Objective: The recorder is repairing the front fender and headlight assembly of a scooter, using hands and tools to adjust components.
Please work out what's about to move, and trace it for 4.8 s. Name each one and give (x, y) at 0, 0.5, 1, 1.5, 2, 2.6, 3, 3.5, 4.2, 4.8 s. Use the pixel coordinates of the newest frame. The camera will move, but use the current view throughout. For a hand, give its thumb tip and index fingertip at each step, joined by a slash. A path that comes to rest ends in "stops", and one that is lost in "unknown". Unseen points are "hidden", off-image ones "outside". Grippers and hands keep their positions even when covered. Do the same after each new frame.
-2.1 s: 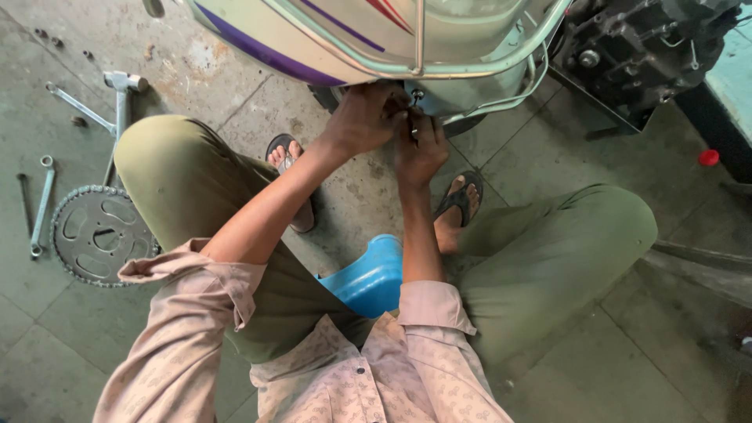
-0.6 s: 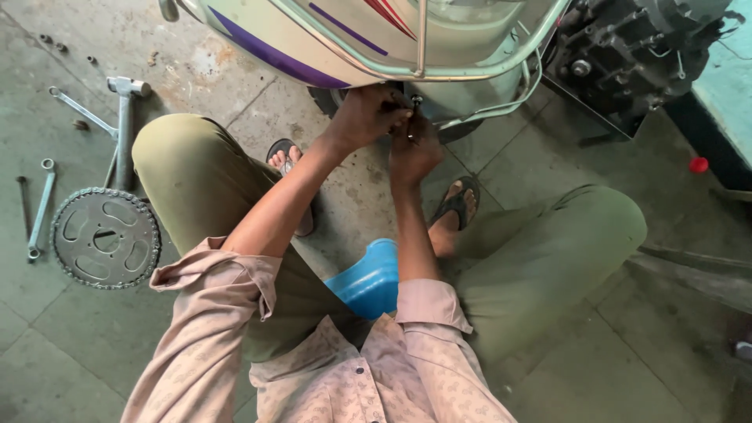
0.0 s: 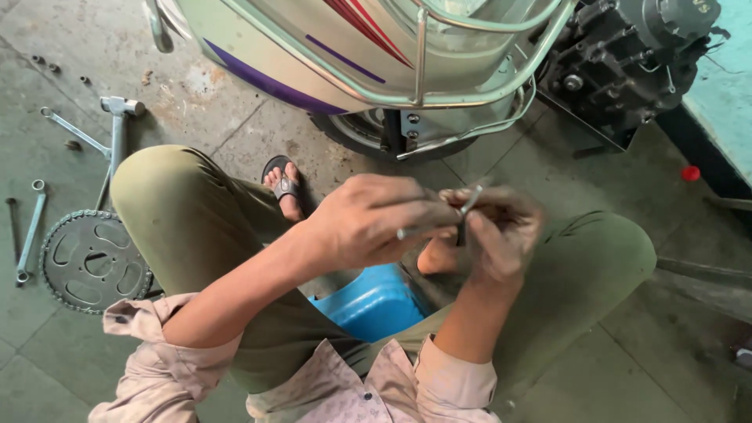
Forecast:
slim L-shaped hex key: (468, 207) (476, 233) (439, 163) (421, 128) (426, 116) (426, 115) (426, 118) (423, 119) stops
thicker L-shaped hex key: (409, 231) (437, 307) (427, 201) (408, 135) (397, 96) (394, 101) (393, 103) (391, 103) (408, 108) (400, 109)
left hand: (434, 238)/(449, 212) (438, 284)/(443, 258) (418, 209)/(443, 181) (414, 124)/(414, 129) (416, 104)/(417, 113) (409, 105)/(413, 113) (410, 107)/(413, 115) (407, 108)/(412, 114) (420, 114)/(417, 119) (413, 115)/(413, 118)
right hand: (474, 214)/(475, 194) (497, 225)/(499, 218) (469, 174)/(473, 162) (433, 129)/(437, 129) (422, 120)/(431, 111) (423, 123)/(431, 112) (423, 125)/(430, 115) (421, 126)/(427, 117) (415, 124)/(424, 115) (413, 121)/(420, 112)

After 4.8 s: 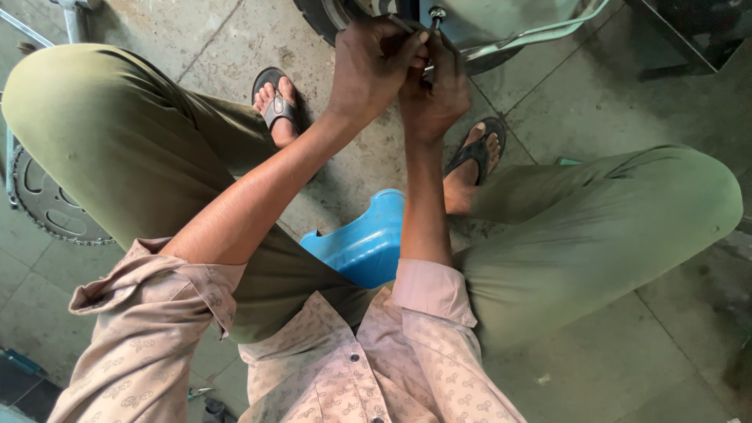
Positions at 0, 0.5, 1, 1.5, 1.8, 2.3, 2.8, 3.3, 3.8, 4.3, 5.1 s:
thicker L-shaped hex key: (403, 25) (406, 16) (408, 8) (415, 9) hidden hidden hidden hidden hidden hidden (439, 41)
left hand: (422, 36)/(422, 41) (424, 27)/(424, 31) (429, 29)/(422, 26) (434, 33)/(423, 35) (433, 40)/(416, 26) (412, 31)/(408, 29) (401, 29)/(399, 6) (425, 25)/(435, 12) (423, 34)/(447, 5) (421, 32)/(443, 22) (434, 6)/(442, 22)
right hand: (423, 44)/(434, 30) (423, 40)/(437, 28) (427, 33)/(438, 28) (428, 34)/(440, 26) (431, 37)/(434, 39) (404, 24)/outside (432, 8)/outside (422, 13)/outside (438, 17)/outside (441, 7)/(460, 5) (452, 37)/(461, 27)

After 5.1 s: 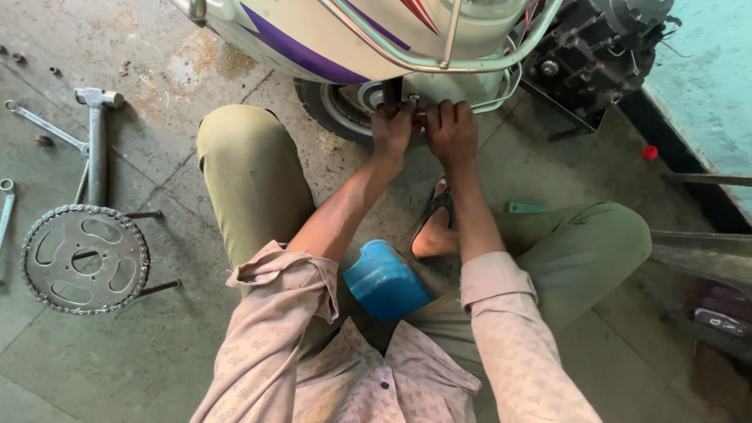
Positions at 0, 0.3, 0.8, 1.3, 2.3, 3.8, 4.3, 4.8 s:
thicker L-shaped hex key: (418, 118) (420, 116) hidden hidden (410, 137) (415, 119) (403, 104) (396, 106)
left hand: (413, 98)/(418, 107) (416, 99)/(422, 107) (412, 101)/(412, 108) (411, 110)/(407, 115) (405, 110)/(402, 107) (403, 108)/(409, 103) (409, 102)/(408, 101) (405, 103)/(398, 101)
right hand: (428, 115)/(433, 108) (424, 111)/(436, 108) (418, 109)/(432, 112) (414, 128)/(421, 117) (419, 122)/(421, 121) (419, 124)/(417, 118) (407, 120)/(407, 114) (404, 121)/(402, 113)

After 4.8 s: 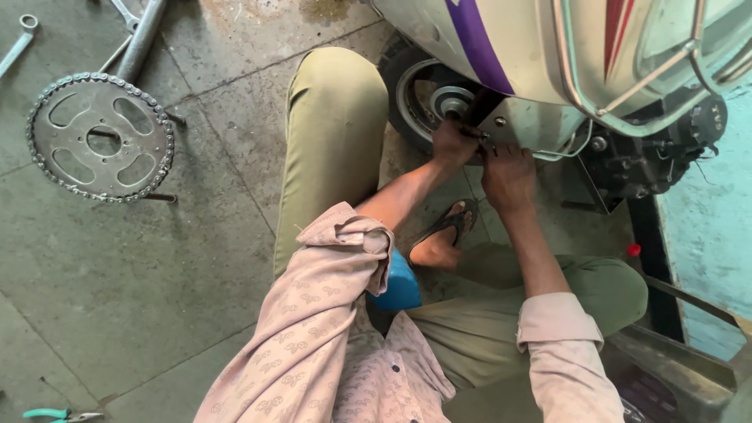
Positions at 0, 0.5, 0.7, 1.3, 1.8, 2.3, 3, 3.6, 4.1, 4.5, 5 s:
thicker L-shaped hex key: (476, 136) (477, 132) (475, 131) hidden hidden hidden (479, 149) (479, 158) (485, 166) (474, 167) (464, 164)
left hand: (480, 135)/(473, 131) (482, 133)/(478, 131) (480, 133)/(475, 131) (475, 125)/(468, 127) (474, 125)/(466, 127) (481, 133)/(471, 124) (475, 140)/(466, 132) (473, 142)/(464, 138) (468, 145)/(460, 138) stops
right hand: (486, 155)/(486, 147) (488, 154)/(485, 146) (485, 153)/(481, 140) (485, 146)/(484, 139) (487, 146)/(482, 138) (496, 149)/(496, 149) (495, 156)/(501, 155) (476, 155)/(490, 165) (480, 165)/(500, 177) (472, 165)/(477, 180) (462, 164)/(452, 169)

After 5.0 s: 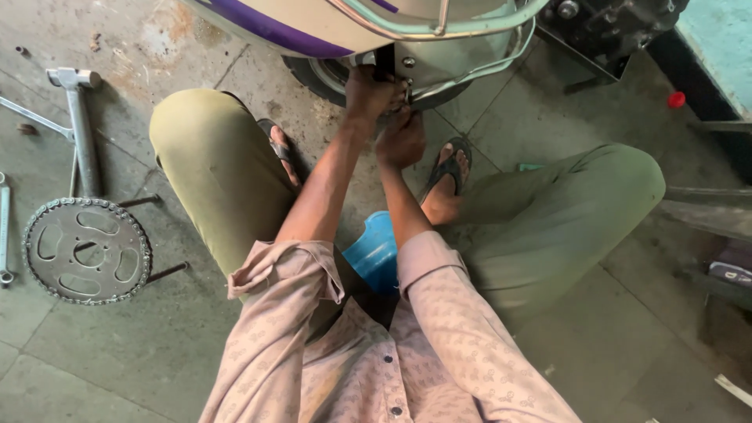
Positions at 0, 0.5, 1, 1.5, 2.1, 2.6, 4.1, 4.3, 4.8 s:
thicker L-shaped hex key: (409, 103) (406, 110) (403, 116) (400, 122) (383, 168) (369, 169) hidden hidden hidden
left hand: (406, 86)/(393, 84) (408, 82)/(395, 82) (409, 88)/(398, 90) (406, 99)/(399, 83) (403, 107)/(393, 88) (393, 95)/(392, 86) (406, 94)/(409, 95) stops
right hand: (406, 106)/(404, 114) (394, 103)/(395, 101) (380, 119)/(382, 132) (390, 127)/(382, 140) (404, 172)/(401, 157) (381, 169)/(379, 161) (414, 131)/(416, 133) (413, 126)/(414, 128) (411, 129)/(412, 123)

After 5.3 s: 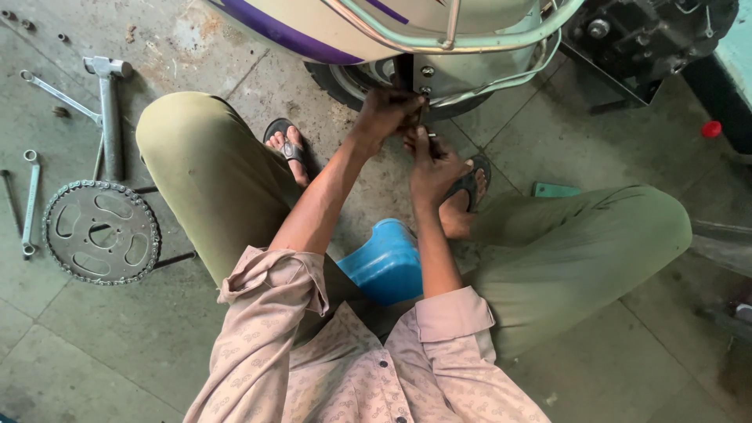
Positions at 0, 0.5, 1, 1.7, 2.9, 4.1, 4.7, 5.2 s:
slim L-shaped hex key: (421, 121) (426, 115) (426, 114) (424, 118) (430, 98) (431, 89) stops
left hand: (420, 100)/(421, 109) (427, 93)/(431, 96) (430, 92)/(431, 98) (424, 96)/(420, 100) (428, 92)/(437, 87) (430, 85)/(430, 85) (432, 77)/(427, 85) (432, 78)/(425, 85)
right hand: (421, 129)/(415, 132) (429, 131)/(446, 117) (420, 129)/(447, 126) (418, 133)/(435, 124) (431, 109)/(426, 99) (434, 106)/(419, 93) (427, 103)/(417, 93) (426, 103)/(415, 94)

